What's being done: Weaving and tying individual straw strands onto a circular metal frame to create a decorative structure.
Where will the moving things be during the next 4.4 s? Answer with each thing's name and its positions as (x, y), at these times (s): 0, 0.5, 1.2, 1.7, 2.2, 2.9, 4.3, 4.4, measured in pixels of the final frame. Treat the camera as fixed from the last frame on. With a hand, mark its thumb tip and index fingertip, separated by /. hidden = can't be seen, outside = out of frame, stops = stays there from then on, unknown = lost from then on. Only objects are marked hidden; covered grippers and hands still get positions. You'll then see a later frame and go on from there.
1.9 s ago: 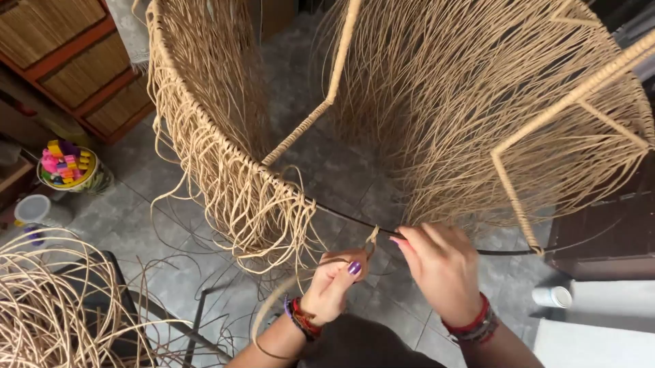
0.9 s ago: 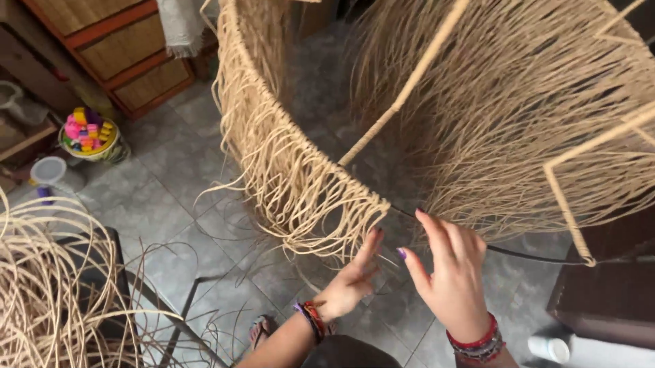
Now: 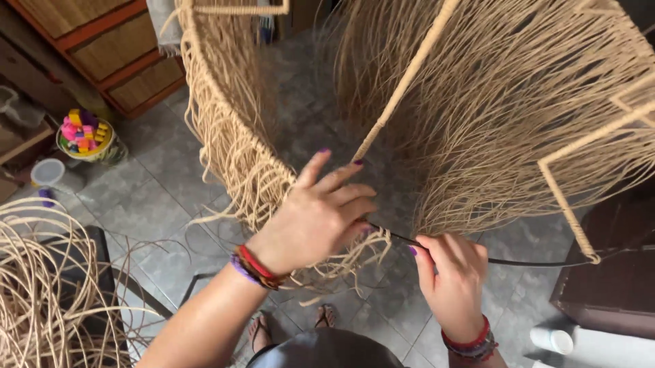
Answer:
circular metal frame with straw fringe: (440, 118) (433, 118) (415, 174) stops
left hand: (371, 227)/(376, 207) (374, 248)/(341, 207) outside outside outside outside outside outside
right hand: (417, 245)/(417, 246) (413, 250)/(415, 251) outside outside (115, 362)/(137, 367) (21, 365)/(33, 358) outside outside

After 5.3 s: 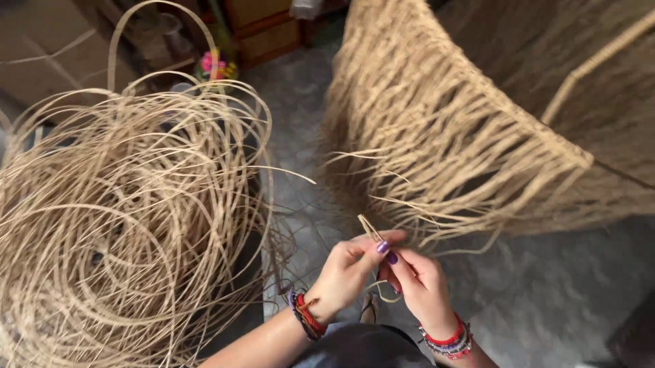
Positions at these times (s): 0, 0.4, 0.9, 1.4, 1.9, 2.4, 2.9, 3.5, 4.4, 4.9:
straw strand: (372, 235) (432, 255) (504, 275) (523, 254) (535, 255) (530, 256) (531, 267) (617, 262) (639, 160) (620, 165)
left hand: (385, 247)/(405, 242) (435, 240)/(455, 251) (463, 257)/(447, 174) (484, 242)/(478, 245) (487, 232)/(481, 225) (483, 241)/(491, 243) (500, 264)/(523, 268) (604, 259)/(590, 259) (619, 215)/(642, 173) (634, 196)/(629, 178)
right hand: (391, 254)/(383, 272) (445, 280)/(427, 275) (570, 325)/(552, 321) (629, 335)/(618, 333) (631, 315)/(617, 318) (600, 294)/(589, 303) (575, 293)/(563, 297) (654, 281)/(645, 280) outside outside

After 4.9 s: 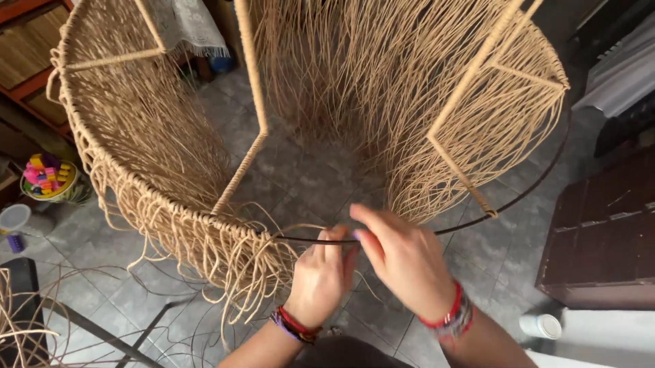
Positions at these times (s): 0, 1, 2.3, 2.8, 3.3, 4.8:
straw strand: (317, 228) (362, 278) (354, 292) (347, 302) (346, 288) (336, 301)
left hand: (356, 247)/(346, 228) (343, 251)/(346, 239) (222, 279)/(238, 256) (296, 272)/(315, 266) (189, 281)/(187, 271) (217, 287)/(224, 267)
right hand: (359, 231)/(353, 212) (380, 277)/(373, 274) (357, 281)/(356, 292) (352, 282)/(348, 292) (351, 285)/(348, 296) (345, 283)/(335, 295)

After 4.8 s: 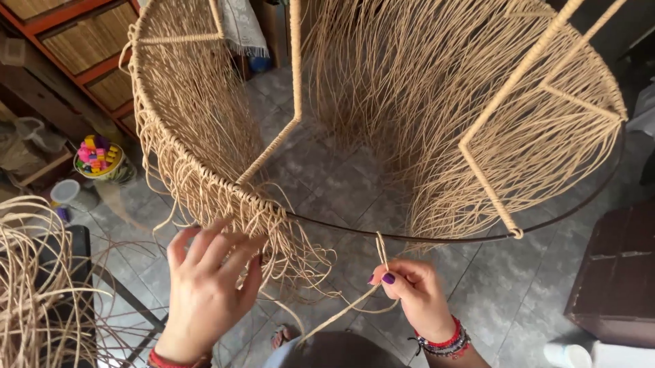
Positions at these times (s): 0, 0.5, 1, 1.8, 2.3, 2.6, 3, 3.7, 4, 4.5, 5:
circular metal frame with straw fringe: (379, 112) (379, 112) (379, 112) (379, 112) (379, 112) (379, 112) (350, 117) (351, 115) outside stops
straw strand: (374, 286) (344, 264) (359, 246) (365, 262) (368, 253) (340, 267) (345, 264) (307, 253) (319, 240) hidden hidden
left hand: (268, 258)/(277, 240) (372, 248)/(373, 232) (355, 212)/(364, 229) (328, 159)/(331, 201) (327, 208)/(338, 237) (316, 281)/(324, 317) (312, 255)/(309, 291) (315, 268)/(333, 263) (327, 296)/(323, 246) (244, 328)/(252, 308) outside
right hand: (383, 270)/(371, 281) (383, 268)/(377, 246) (371, 262)/(361, 272) (366, 276)/(370, 305) (374, 272)/(372, 296) (347, 299)/(341, 283) (366, 252)/(375, 248) (373, 241)/(372, 233) (366, 251)/(373, 222) outside/(172, 349) outside

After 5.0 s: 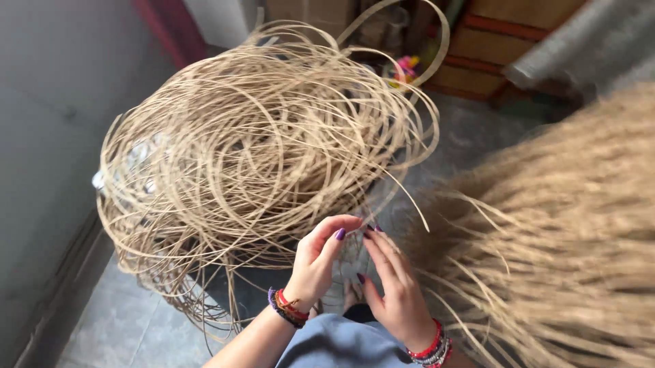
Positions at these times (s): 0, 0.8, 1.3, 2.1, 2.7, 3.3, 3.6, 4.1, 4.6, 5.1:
straw strand: hidden (266, 140) (300, 152) (331, 223) (313, 210) (327, 218) (359, 206) (421, 241) (458, 293) outside
left hand: (343, 231)/(357, 222) (279, 193)/(296, 200) (293, 212)/(313, 226) (389, 281)/(386, 287) (368, 231)/(381, 241) (386, 242)/(398, 242) (419, 258)/(428, 258) (406, 226)/(419, 242) (436, 253)/(437, 268) outside
right hand: (365, 273)/(365, 239) (291, 182)/(276, 181) (301, 168)/(304, 176) (392, 239)/(380, 243) (424, 250)/(413, 248) (444, 251)/(433, 252) (447, 254)/(435, 244) (476, 277)/(463, 276) (492, 367)/(479, 358) outside

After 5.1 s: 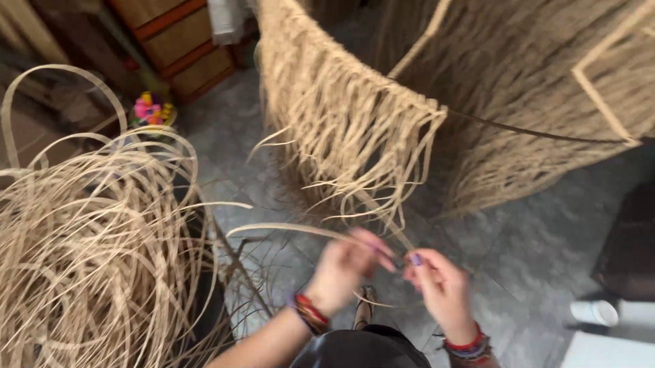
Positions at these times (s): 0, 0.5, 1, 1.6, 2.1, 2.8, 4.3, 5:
straw strand: (353, 238) (440, 213) (475, 202) (445, 193) (477, 191) (420, 219) (469, 187) (500, 88)
left hand: (367, 239)/(379, 249) (456, 221)/(463, 233) (464, 180)/(474, 184) (528, 223)/(519, 200) (404, 198)/(406, 189) (485, 237)/(485, 198) (421, 179)/(442, 172) (474, 166)/(487, 148)
right hand: (421, 260)/(411, 258) (484, 245)/(472, 247) (512, 224)/(498, 228) (520, 219)/(508, 221) (570, 220)/(553, 218) (497, 215)/(495, 219) (512, 199)/(515, 212) (565, 107)/(558, 91)

